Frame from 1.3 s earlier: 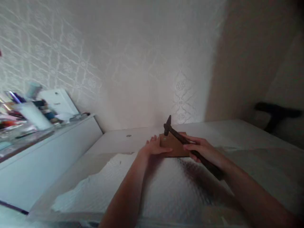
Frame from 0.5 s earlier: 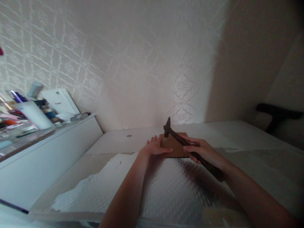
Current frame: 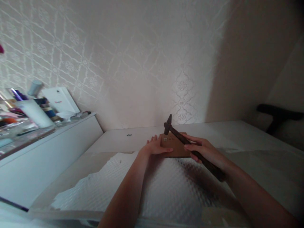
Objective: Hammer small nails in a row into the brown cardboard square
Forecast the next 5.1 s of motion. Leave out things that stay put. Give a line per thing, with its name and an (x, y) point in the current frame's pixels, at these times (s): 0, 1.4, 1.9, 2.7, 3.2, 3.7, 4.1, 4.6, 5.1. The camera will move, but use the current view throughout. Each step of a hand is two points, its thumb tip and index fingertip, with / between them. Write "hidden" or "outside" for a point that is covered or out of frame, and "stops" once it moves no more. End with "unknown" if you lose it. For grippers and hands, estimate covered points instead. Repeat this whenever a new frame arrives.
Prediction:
hammer with dark wooden handle: (189, 145) (188, 147) (202, 141) (207, 148) stops
small metal nail: hidden hidden hidden hidden hidden (128, 136) (141, 129) (166, 133) (168, 140)
left hand: (175, 151)/(161, 135) (174, 151)/(161, 135) (175, 153)/(162, 137) (160, 135)/(161, 133) (127, 134)/(127, 131) (126, 137)/(127, 137) (139, 129)/(140, 129) (165, 133)/(167, 132) (167, 141)/(169, 140)
right hand: (184, 147)/(179, 135) (183, 148)/(177, 136) (201, 145)/(198, 139) (176, 149)/(175, 142) (176, 149)/(177, 142) (176, 149)/(176, 142) stops

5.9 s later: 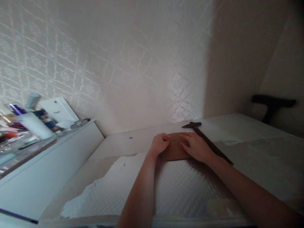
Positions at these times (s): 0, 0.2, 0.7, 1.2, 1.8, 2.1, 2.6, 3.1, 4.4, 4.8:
hammer with dark wooden handle: (209, 141) (209, 141) (204, 137) (194, 141) (195, 146) stops
left hand: (167, 142)/(170, 139) (167, 142)/(170, 139) (167, 143)/(170, 137) (167, 143)/(168, 135) stops
right hand: (182, 143)/(179, 137) (192, 139)/(191, 134) (205, 138)/(203, 129) (189, 144)/(182, 131) (190, 150)/(177, 135) stops

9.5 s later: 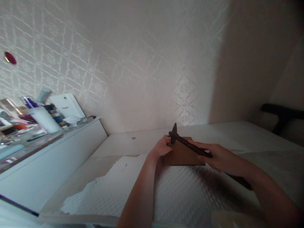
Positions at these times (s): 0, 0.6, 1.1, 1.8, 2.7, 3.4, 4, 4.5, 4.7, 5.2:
hammer with dark wooden handle: (204, 153) (203, 153) (203, 153) (204, 152) (212, 142) (220, 151) stops
small metal nail: hidden hidden hidden hidden hidden hidden (136, 137) (154, 130) (174, 137) (171, 140)
left hand: (172, 150)/(175, 139) (172, 150)/(175, 140) (172, 150)/(175, 139) (172, 150)/(175, 140) (165, 137)/(164, 132) (146, 132)/(147, 131) (135, 138)/(136, 138) (153, 130)/(153, 132) (173, 136)/(174, 137) (171, 140)/(173, 140)
right hand: (199, 156)/(186, 139) (199, 156)/(185, 139) (198, 156)/(185, 140) (198, 156)/(185, 141) (211, 144)/(207, 138) (185, 148)/(182, 143) stops

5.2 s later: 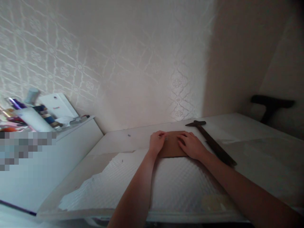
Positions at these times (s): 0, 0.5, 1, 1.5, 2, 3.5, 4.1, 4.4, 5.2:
hammer with dark wooden handle: (211, 141) (211, 141) (209, 138) (207, 134) (196, 142) (196, 143) (195, 143) (195, 143) (197, 140)
right hand: (179, 141)/(177, 139) (186, 139)/(184, 134) (207, 141)/(207, 133) (203, 134)/(201, 127) (191, 144)/(183, 133) (191, 146)/(183, 134) (191, 146)/(182, 135) (191, 146)/(182, 135) (192, 142)/(184, 132)

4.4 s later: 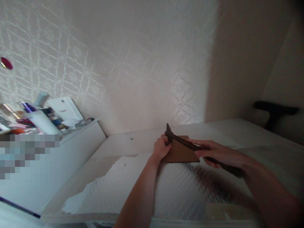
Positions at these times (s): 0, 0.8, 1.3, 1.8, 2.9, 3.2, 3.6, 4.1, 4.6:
hammer with dark wooden handle: (199, 149) (201, 146) (198, 142) (189, 143) (186, 144) (187, 144) stops
brown cardboard square: (178, 151) (178, 151) (177, 144) (173, 141) stops
left hand: (170, 145)/(169, 138) (170, 145)/(168, 135) (190, 162)/(190, 151) (178, 154)/(182, 145) stops
right hand: (194, 152)/(185, 140) (195, 148)/(187, 137) (192, 142)/(187, 131) (185, 144)/(180, 134) (182, 144)/(177, 136) (183, 144)/(177, 137) (184, 143)/(178, 138) stops

